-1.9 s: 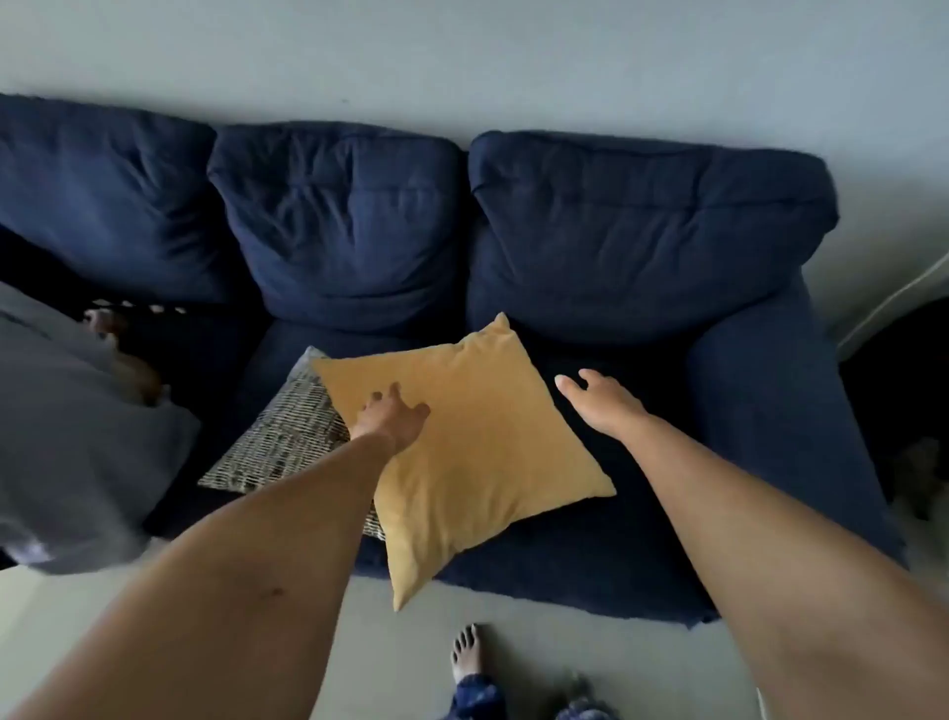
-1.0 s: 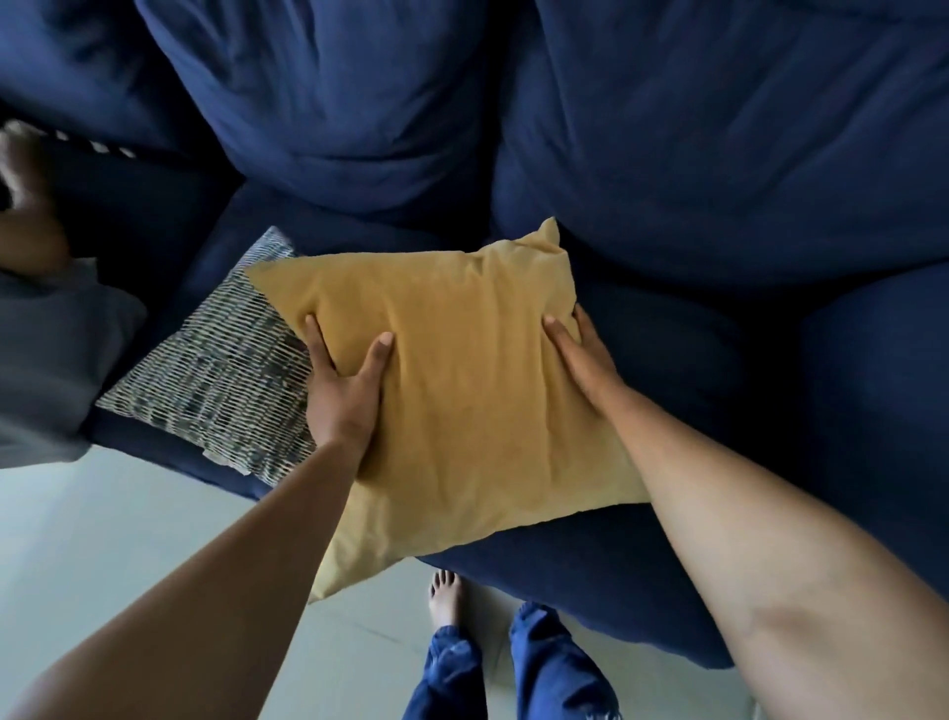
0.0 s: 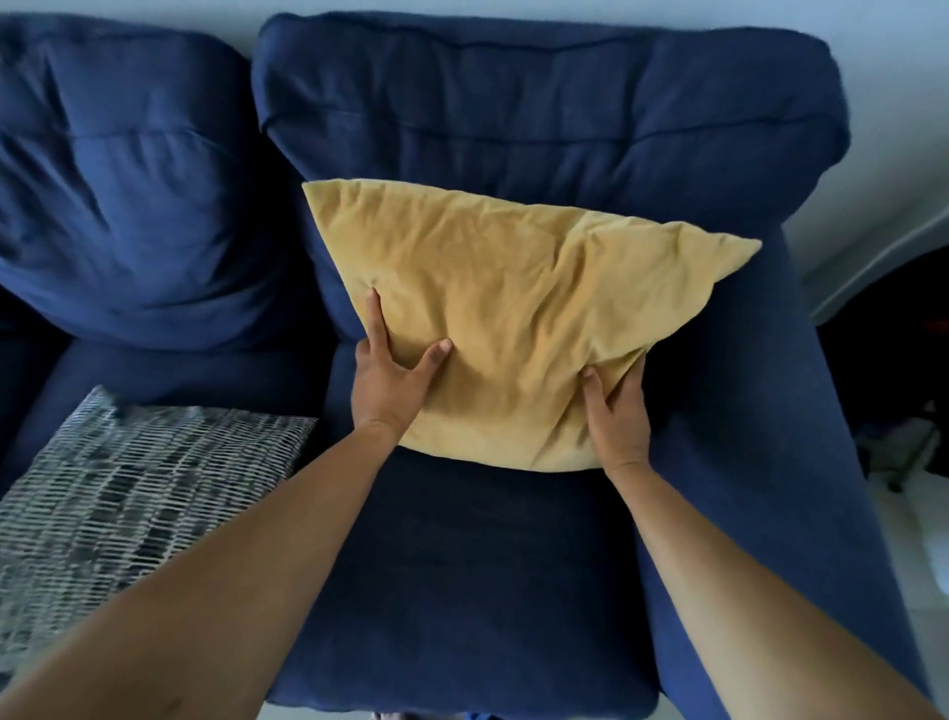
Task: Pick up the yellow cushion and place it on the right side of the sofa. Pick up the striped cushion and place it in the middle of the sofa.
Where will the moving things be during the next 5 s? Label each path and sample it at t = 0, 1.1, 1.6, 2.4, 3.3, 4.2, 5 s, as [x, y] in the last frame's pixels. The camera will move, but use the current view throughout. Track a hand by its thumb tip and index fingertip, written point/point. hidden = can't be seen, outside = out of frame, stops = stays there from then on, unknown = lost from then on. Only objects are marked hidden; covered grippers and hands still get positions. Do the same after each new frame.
yellow cushion: [512, 327] [505, 346] stops
black and white striped cushion: [126, 505] [126, 505] [185, 541] [111, 337] [145, 319] [85, 294] [91, 284]
left hand: [447, 338]/[367, 288] [68, 472]/[56, 442] [16, 477]/outside outside outside outside [8, 251]/outside
right hand: [585, 363]/[635, 338] [243, 441]/[257, 417] [186, 471]/[268, 453] [105, 334]/[180, 288] [195, 228]/[249, 229] [196, 221]/[193, 225] [147, 245]/[160, 196]

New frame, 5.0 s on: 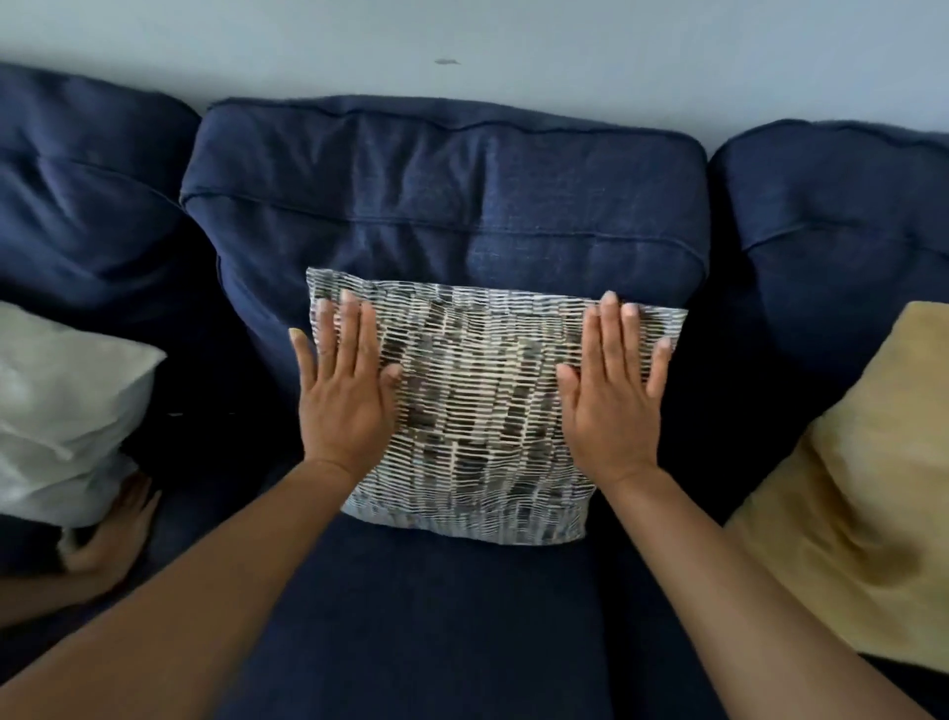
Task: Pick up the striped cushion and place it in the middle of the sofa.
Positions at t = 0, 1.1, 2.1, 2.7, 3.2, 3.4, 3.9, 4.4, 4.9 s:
left hand: [391, 359]/[362, 304] [342, 394]/[320, 373] [419, 441]/[330, 373] [458, 405]/[443, 349] [442, 388]/[429, 334] [433, 394]/[420, 347] [459, 447]/[445, 386] [473, 393]/[452, 326] [543, 373]/[531, 304]
right hand: [566, 364]/[598, 308] [567, 413]/[634, 393] [534, 446]/[579, 415] [484, 400]/[495, 340] [486, 396]/[504, 337] [510, 395]/[513, 348] [494, 438]/[511, 372] [512, 388]/[531, 323] [681, 398]/[698, 356]

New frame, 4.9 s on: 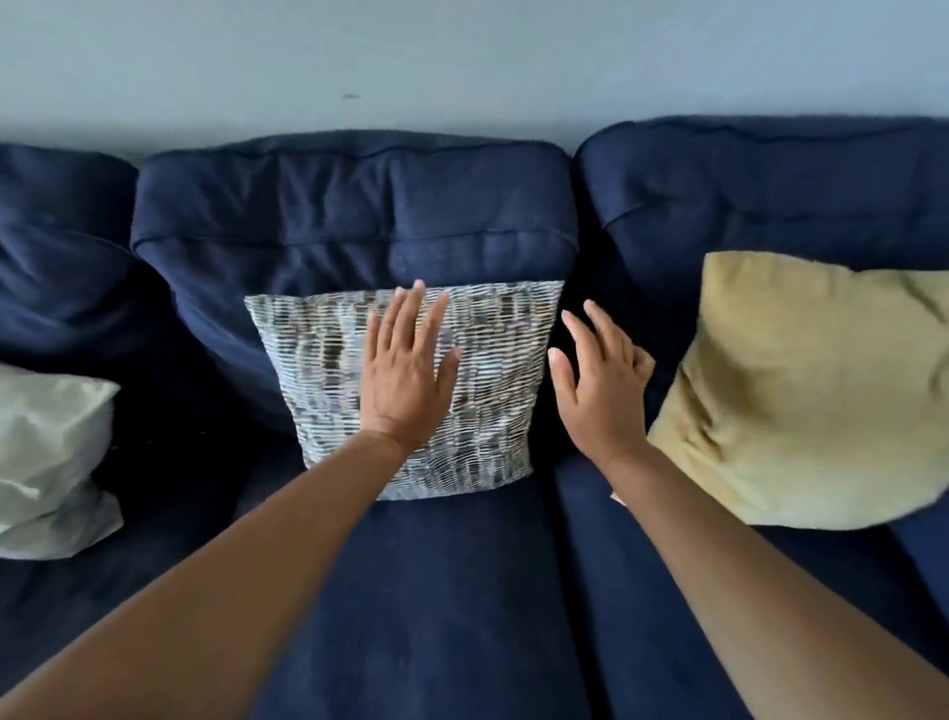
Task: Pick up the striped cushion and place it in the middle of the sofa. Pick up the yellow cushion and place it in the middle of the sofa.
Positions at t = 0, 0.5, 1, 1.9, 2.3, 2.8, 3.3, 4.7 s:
yellow cushion: [823, 389] [823, 389] [845, 396] [836, 385] [903, 375] stops
left hand: [453, 346]/[436, 295] [785, 323]/[707, 265] [743, 270]/[727, 276] [703, 278]/[678, 277] [893, 329]/[866, 280] [757, 322]/[730, 281] [761, 429]/[726, 382] [813, 287]/[779, 239]
right hand: [557, 349]/[569, 316] outside outside outside outside [929, 309]/[934, 270] [852, 403]/[868, 358] outside

